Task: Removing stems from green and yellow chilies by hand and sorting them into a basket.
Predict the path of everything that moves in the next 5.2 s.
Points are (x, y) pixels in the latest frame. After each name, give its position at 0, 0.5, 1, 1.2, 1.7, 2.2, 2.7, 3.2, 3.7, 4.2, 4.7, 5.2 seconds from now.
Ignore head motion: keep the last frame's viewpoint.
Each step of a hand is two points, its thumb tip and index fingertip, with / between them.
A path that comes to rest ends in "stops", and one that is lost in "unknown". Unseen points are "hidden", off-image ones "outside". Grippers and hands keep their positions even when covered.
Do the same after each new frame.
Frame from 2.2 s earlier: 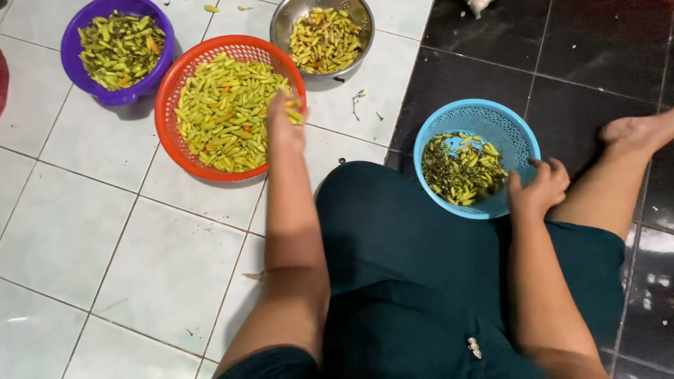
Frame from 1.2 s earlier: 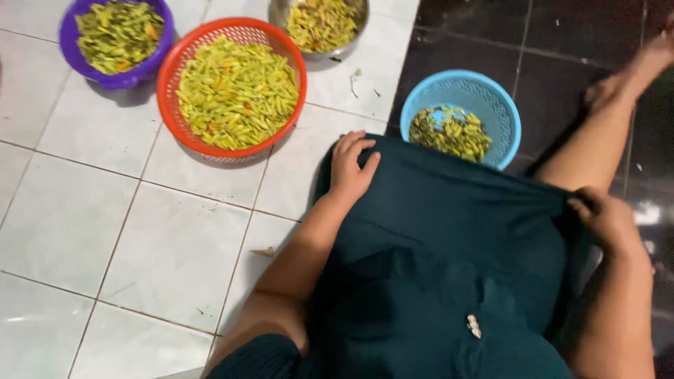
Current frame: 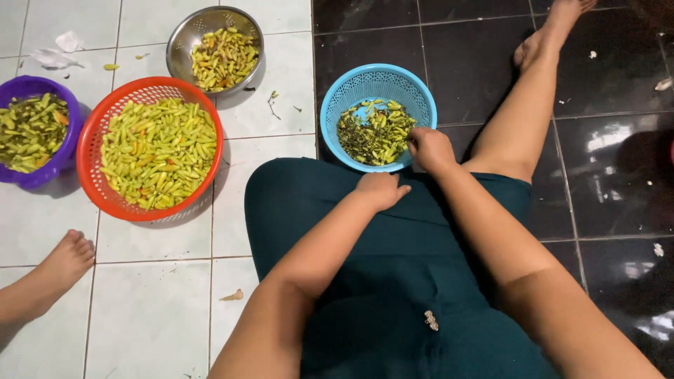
yellow-green chili: hidden hidden hidden hidden (363, 146) (364, 130) (366, 130) (355, 126) hidden hidden hidden hidden
yellow-green chili: hidden hidden hidden hidden hidden hidden hidden hidden hidden (371, 133) (365, 127) (357, 119)
left hand: (410, 188)/(396, 184) (408, 186)/(398, 188) (414, 184)/(404, 180) (415, 189)/(406, 183) (343, 112)/(343, 117) (359, 130)/(362, 130) (360, 131)/(361, 132) (352, 126)/(358, 124) (360, 125)/(360, 130) (366, 131)/(365, 136) (361, 128)/(361, 128) (353, 121)/(353, 121)
right hand: (410, 142)/(411, 140) (361, 129)/(360, 125) (357, 123)/(351, 122) (362, 144)/(363, 143) (368, 151)/(369, 143) (371, 130)/(373, 130) (374, 130)/(379, 132) (378, 150)/(380, 146) (382, 145)/(383, 140) (370, 136)/(374, 130) (371, 125)/(374, 124) (364, 117)/(370, 119)

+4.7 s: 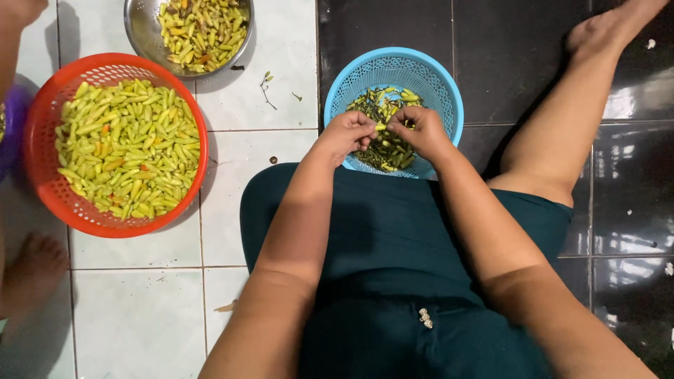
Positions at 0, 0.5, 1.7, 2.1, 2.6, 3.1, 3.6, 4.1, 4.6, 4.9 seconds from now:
yellow-green chili: (380, 126) (371, 114) hidden hidden hidden hidden hidden hidden hidden hidden
handful of destemmed chilies: hidden hidden hidden (356, 120) (357, 135) (356, 136) (358, 127) (365, 148) (373, 133) (366, 141)
left hand: (375, 127)/(374, 127) (365, 117)/(365, 117) (373, 116)/(368, 123) (371, 118)/(366, 118) (367, 118)/(363, 103) (370, 114)/(370, 116) (376, 124)/(375, 124) (375, 138)/(380, 134) (392, 135)/(385, 130) (381, 119)/(377, 122)
right hand: (387, 125)/(391, 124) (379, 111)/(386, 115) (365, 132)/(370, 119) (379, 115)/(380, 112) (379, 117)/(386, 122) (383, 115)/(389, 121) (381, 114)/(390, 124) (400, 144)/(401, 142) (389, 123)/(394, 118) (378, 132)/(385, 127)

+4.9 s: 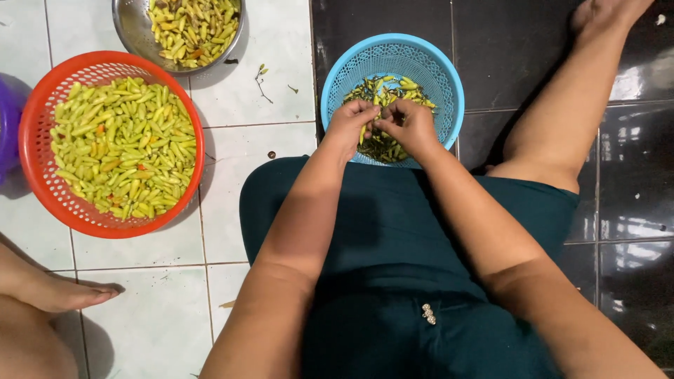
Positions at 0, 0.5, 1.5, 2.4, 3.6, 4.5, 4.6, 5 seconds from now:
handful of destemmed chilies: (364, 131) (361, 114) (368, 139) (366, 138) (369, 146) (360, 132) stops
yellow-green chili: hidden hidden hidden hidden hidden (383, 130) (388, 115) hidden
left hand: (379, 107)/(375, 110) (381, 111)/(376, 113) (383, 117)/(382, 125) (385, 122)/(382, 122) (394, 132)/(392, 130) (368, 106)/(368, 113) (371, 102)/(372, 114) (376, 114)/(374, 117)
right hand: (377, 121)/(384, 116) (391, 107)/(396, 116) (394, 136)/(399, 135) (388, 124)/(389, 115) (395, 121)/(398, 124) (387, 138)/(392, 133) (394, 125)/(398, 121) (405, 140)/(410, 134)

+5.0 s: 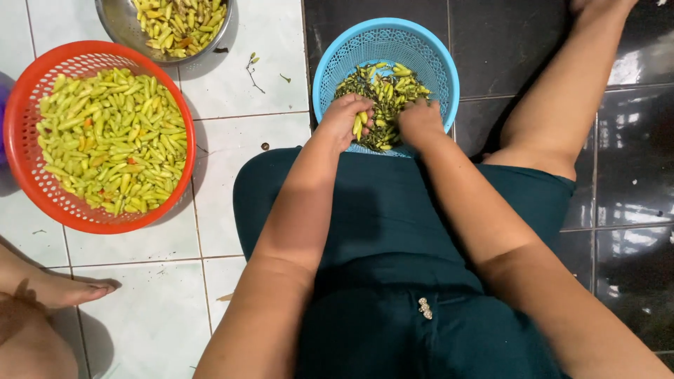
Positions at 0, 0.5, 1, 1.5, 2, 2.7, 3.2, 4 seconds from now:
handful of destemmed chilies: (360, 123) (364, 122) (368, 115) (361, 118) (363, 108) (357, 103) (301, 103) hidden
left hand: (371, 102)/(369, 105) (383, 110)/(384, 106) (387, 119)/(380, 119) (368, 99)/(367, 103) (378, 111)/(372, 113) (373, 99)/(371, 102) (302, 86)/(298, 93) (276, 88)/(255, 75)
right hand: (402, 128)/(406, 122) (387, 114)/(388, 110) (382, 109)/(389, 110) (396, 126)/(396, 115) (386, 113)/(389, 107) (385, 99)/(390, 99) (388, 128)/(389, 115) (391, 104)/(391, 105)

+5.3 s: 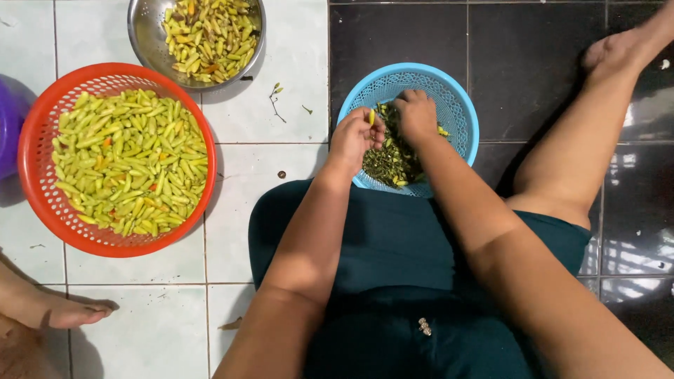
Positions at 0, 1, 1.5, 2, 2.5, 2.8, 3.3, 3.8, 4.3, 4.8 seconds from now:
handful of destemmed chilies: hidden (371, 128) (364, 126) (357, 125) (369, 133) (366, 134) (364, 130) (361, 126) (358, 122) (367, 125)
left hand: (370, 124)/(381, 125) (390, 129)/(386, 125) (375, 125)/(379, 128) (374, 118)/(373, 125) (391, 133)/(389, 136) (388, 129)/(386, 138) (389, 135)/(385, 143) (382, 130)/(376, 140) (355, 110)/(362, 112) (387, 121)/(386, 122)
right hand: (399, 113)/(395, 107) (396, 126)/(399, 123) (390, 136)/(394, 129) (399, 132)/(397, 129) (396, 121)/(401, 128) (392, 125)/(395, 128) (392, 130)/(388, 128) (400, 118)/(405, 123) (383, 107)/(382, 103) (396, 108)/(402, 109)

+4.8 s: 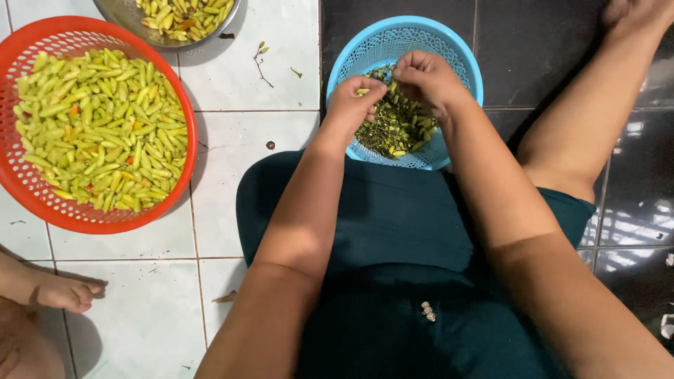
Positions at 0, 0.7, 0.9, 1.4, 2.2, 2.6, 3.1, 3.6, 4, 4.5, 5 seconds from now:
handful of destemmed chilies: (362, 93) (364, 95) (365, 96) (364, 107) (365, 103) (358, 91) (356, 96) (365, 101) (366, 102) (359, 103) (361, 94)
left hand: (384, 88)/(383, 89) (377, 82)/(370, 97) (368, 84)/(374, 83) (375, 80)/(370, 93) (385, 88)/(384, 89) (380, 87)/(376, 90) (360, 78)/(361, 81) (389, 95)/(384, 97) (383, 93)/(378, 99) (366, 90)/(374, 80) (383, 91)/(379, 98)
right hand: (394, 73)/(400, 74) (403, 77)/(407, 77) (413, 88)/(414, 86) (398, 93)/(402, 87) (392, 94)/(397, 94) (390, 87)/(402, 95) (400, 93)/(404, 89) (391, 87)/(394, 87) (392, 79)/(403, 90) (390, 94)/(398, 94) (386, 87)/(391, 89)

